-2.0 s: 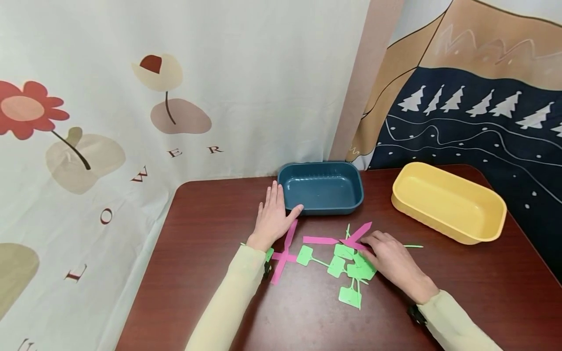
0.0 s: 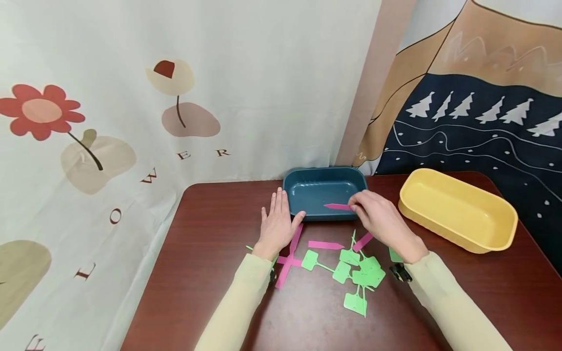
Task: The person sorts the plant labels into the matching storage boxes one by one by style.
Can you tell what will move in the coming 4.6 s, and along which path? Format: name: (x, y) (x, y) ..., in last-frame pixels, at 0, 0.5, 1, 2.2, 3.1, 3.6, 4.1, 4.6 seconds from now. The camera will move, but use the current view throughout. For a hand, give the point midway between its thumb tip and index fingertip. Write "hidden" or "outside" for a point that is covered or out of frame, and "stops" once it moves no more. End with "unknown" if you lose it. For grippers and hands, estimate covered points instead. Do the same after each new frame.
pink pointed plant label: (340, 207) (328, 199) (325, 204) stops
right hand: (343, 209) (329, 198) (324, 199) (353, 229) (356, 243) (357, 243) (359, 243) (356, 235)

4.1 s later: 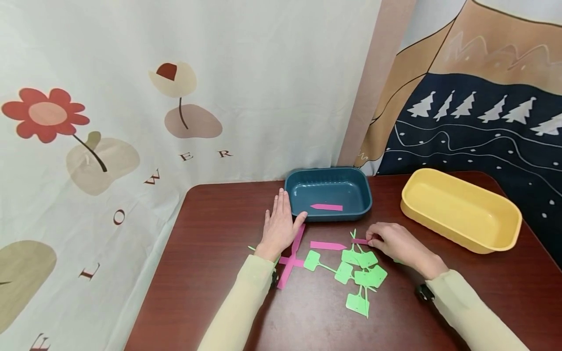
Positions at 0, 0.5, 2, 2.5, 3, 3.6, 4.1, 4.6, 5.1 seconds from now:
pink pointed plant label: (365, 242) (358, 232) (329, 199) (325, 204) stops
right hand: (361, 244) (358, 235) (324, 198) (320, 202) (320, 200) (323, 230) (323, 248) (319, 248) (326, 250)

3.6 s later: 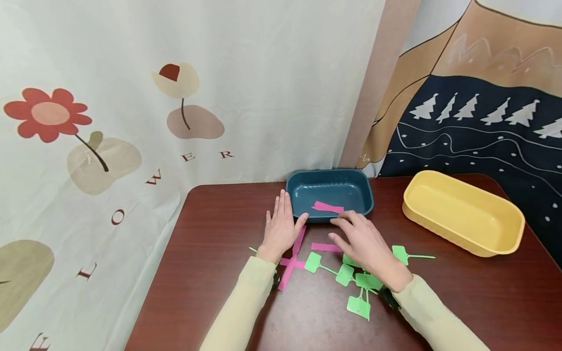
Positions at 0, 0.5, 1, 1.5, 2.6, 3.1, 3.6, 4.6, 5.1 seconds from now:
pink pointed plant label: (328, 248) (328, 248) (325, 247) (327, 253) (328, 253) (329, 248) (332, 232) (329, 203) (328, 202)
right hand: (324, 231) (324, 249) (320, 249) (327, 252) (328, 257) (328, 252) (330, 237) (327, 205) (323, 204)

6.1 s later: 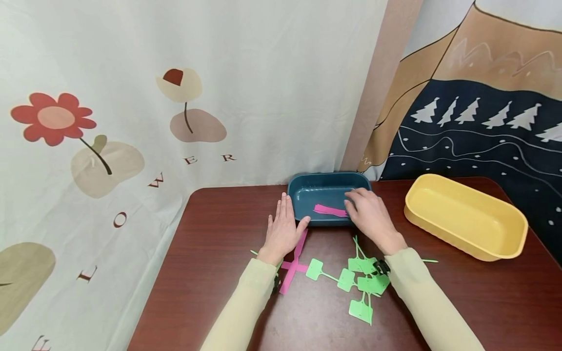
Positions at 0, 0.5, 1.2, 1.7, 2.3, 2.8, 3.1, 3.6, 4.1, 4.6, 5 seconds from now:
pink pointed plant label: (288, 278) (288, 278) (288, 278) (288, 278) (288, 278) (291, 269) (293, 266) (292, 267) (292, 266) (296, 257) (302, 250)
right hand: (338, 199) (362, 215) (358, 226) (358, 226) unknown

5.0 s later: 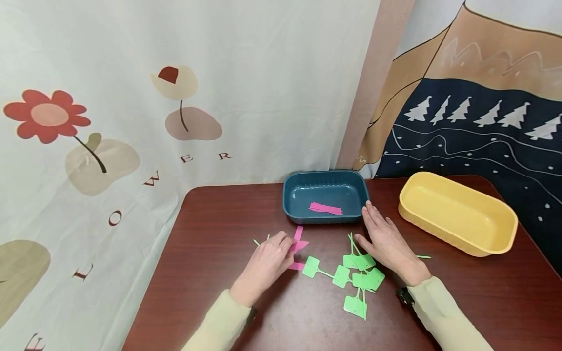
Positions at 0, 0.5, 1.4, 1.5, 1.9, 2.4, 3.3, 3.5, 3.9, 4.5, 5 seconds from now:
pink pointed plant label: (298, 247) (316, 223) (332, 200) (331, 199) (334, 201) (335, 204) (327, 206) stops
left hand: (287, 249) (304, 225) (320, 203) (320, 202) (323, 202) (322, 205) (320, 212) (314, 227) (301, 249) (294, 267) (291, 266)

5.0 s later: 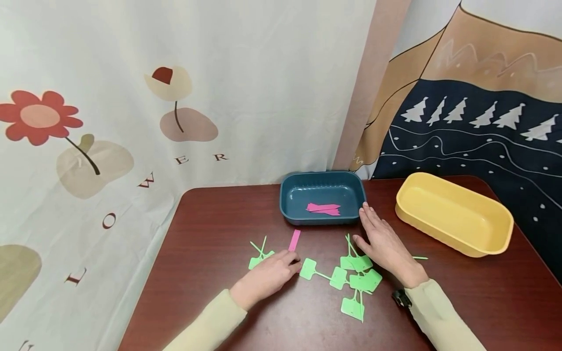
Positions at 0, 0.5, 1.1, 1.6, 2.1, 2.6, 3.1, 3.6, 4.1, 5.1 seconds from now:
pink pointed plant label: hidden hidden hidden hidden hidden hidden (313, 240) (328, 221) (330, 209) (330, 208)
left hand: (288, 268) (282, 266) (285, 265) (284, 265) (284, 260) (293, 250) (301, 240) (314, 221) (318, 206) (320, 202)

